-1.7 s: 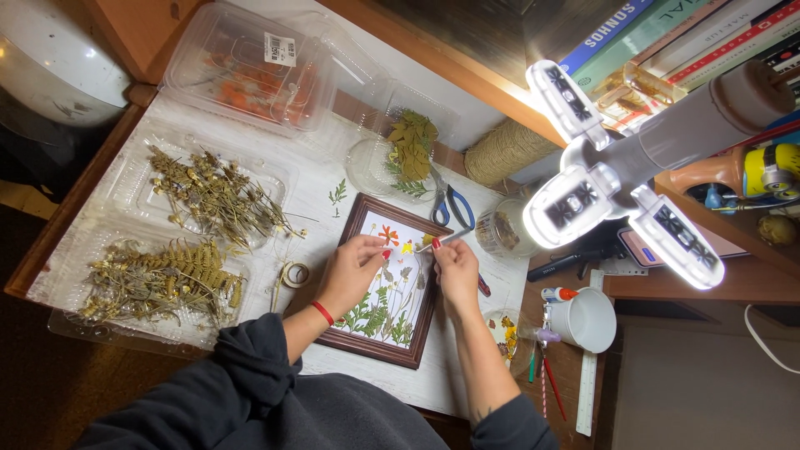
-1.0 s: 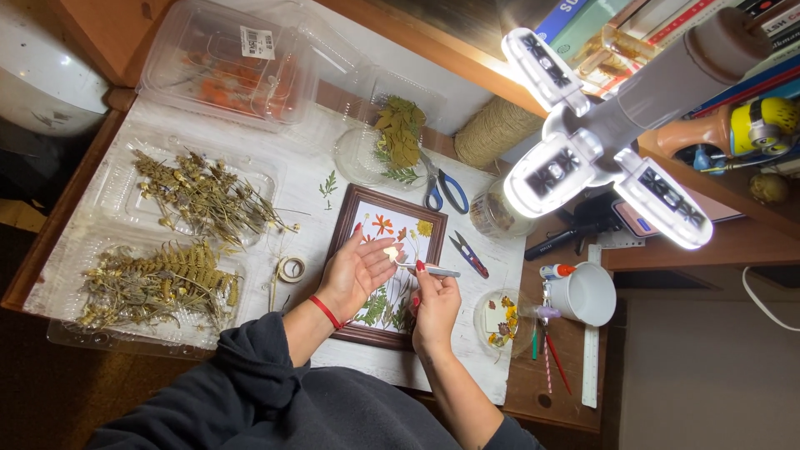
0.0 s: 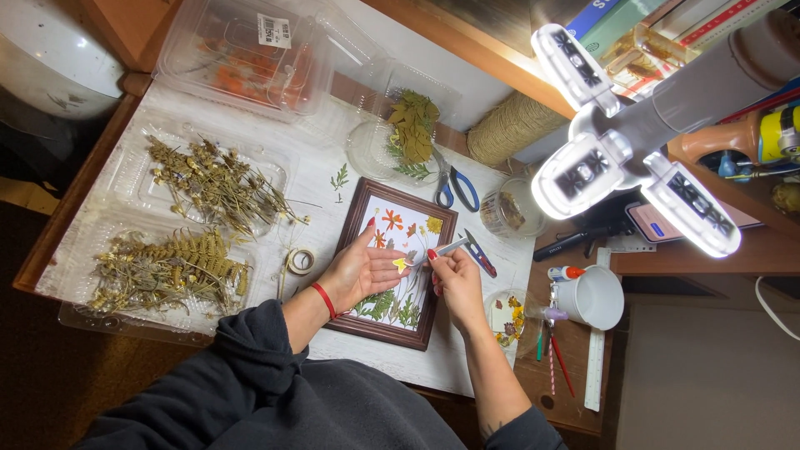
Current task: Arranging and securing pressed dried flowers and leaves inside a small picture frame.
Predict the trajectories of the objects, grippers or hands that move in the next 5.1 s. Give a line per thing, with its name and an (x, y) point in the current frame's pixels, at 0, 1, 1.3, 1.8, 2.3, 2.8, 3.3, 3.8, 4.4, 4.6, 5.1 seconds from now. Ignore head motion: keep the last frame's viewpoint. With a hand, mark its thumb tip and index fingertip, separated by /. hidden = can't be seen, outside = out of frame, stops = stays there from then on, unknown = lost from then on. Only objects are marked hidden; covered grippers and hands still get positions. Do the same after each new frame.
metal tweezers: (441, 251) (449, 196) (450, 191) (448, 192) (445, 194) (460, 213) (445, 242) (429, 250) (419, 250) (419, 249) (431, 249)
small yellow pressed flower: (400, 264) (414, 213) stops
left hand: (369, 224)/(401, 256) (333, 245)/(370, 270) (331, 243)/(370, 269) (333, 241)/(371, 268) (331, 242)/(368, 268) (318, 254)/(350, 267) (346, 283)/(346, 269) (350, 291)/(350, 279) stops
right hand: (436, 256)/(433, 254) (441, 200)/(443, 203) (443, 202)/(442, 201) (441, 200)/(444, 200) (437, 200)/(442, 201) (449, 218)/(452, 222) (438, 246)/(439, 241) (427, 267)/(417, 249) (418, 268)/(413, 247) (418, 266)/(412, 248) (431, 259)/(419, 244)

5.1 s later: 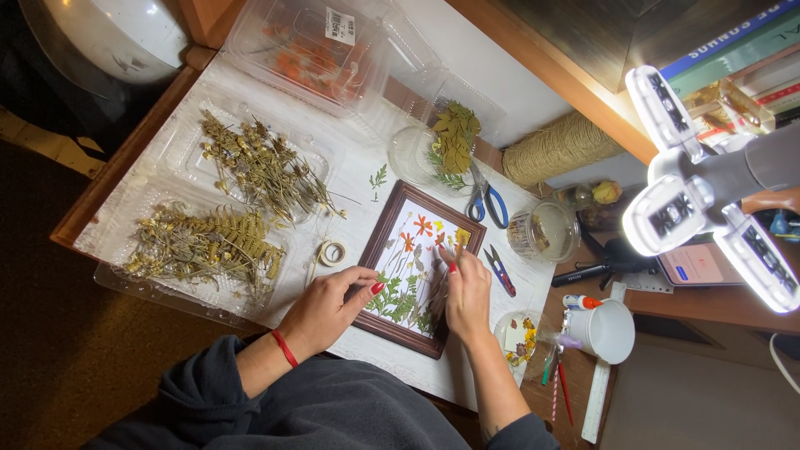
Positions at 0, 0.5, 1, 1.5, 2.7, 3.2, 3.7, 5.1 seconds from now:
metal tweezers: (456, 259) (511, 266) (517, 271) (514, 268) (444, 249) (521, 267) (502, 271) (444, 227)
left hand: (374, 288)/(374, 278) (375, 294)/(376, 282) (370, 298)/(378, 288) (372, 306)/(377, 298) (370, 305)/(375, 297) (366, 298)/(365, 295) (377, 333)/(373, 317) (408, 308)/(412, 270)
right hand: (455, 269)/(443, 252) (517, 265)/(502, 267) (514, 269)/(506, 270) (500, 268)/(496, 270) (439, 271)/(442, 266) (512, 272)/(503, 278) (493, 279)/(489, 282) (437, 243)/(441, 241)

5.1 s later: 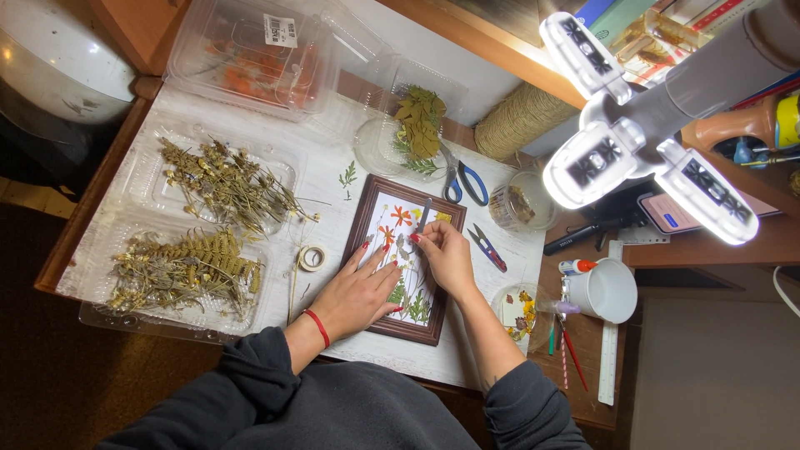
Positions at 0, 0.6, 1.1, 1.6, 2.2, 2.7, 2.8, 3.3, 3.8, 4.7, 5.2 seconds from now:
left hand: (398, 309)/(396, 271) (401, 310)/(398, 273) (399, 310)/(398, 274) (381, 264)/(393, 245) (384, 228)/(422, 208) (391, 225)/(413, 222) (394, 225)/(414, 222) (400, 236)/(411, 234) (395, 240)/(408, 236) (391, 247)/(406, 240) (390, 243)/(409, 234)

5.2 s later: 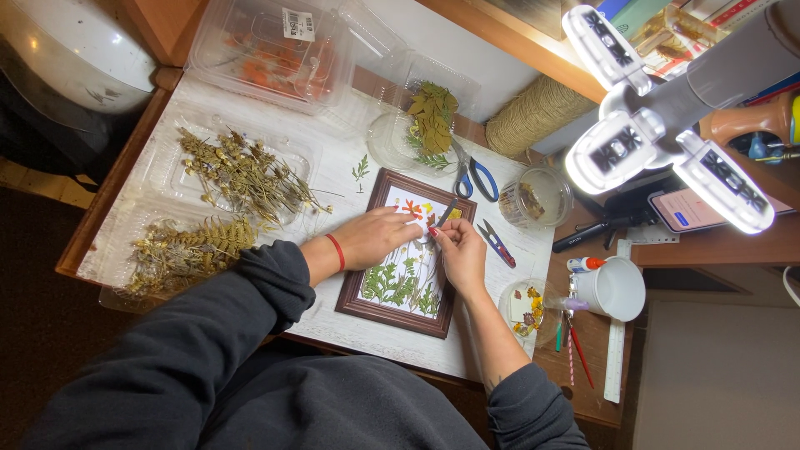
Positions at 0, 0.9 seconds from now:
metal tweezers: (441, 221) (459, 227)
left hand: (399, 238)/(418, 229) (379, 310)/(395, 295)

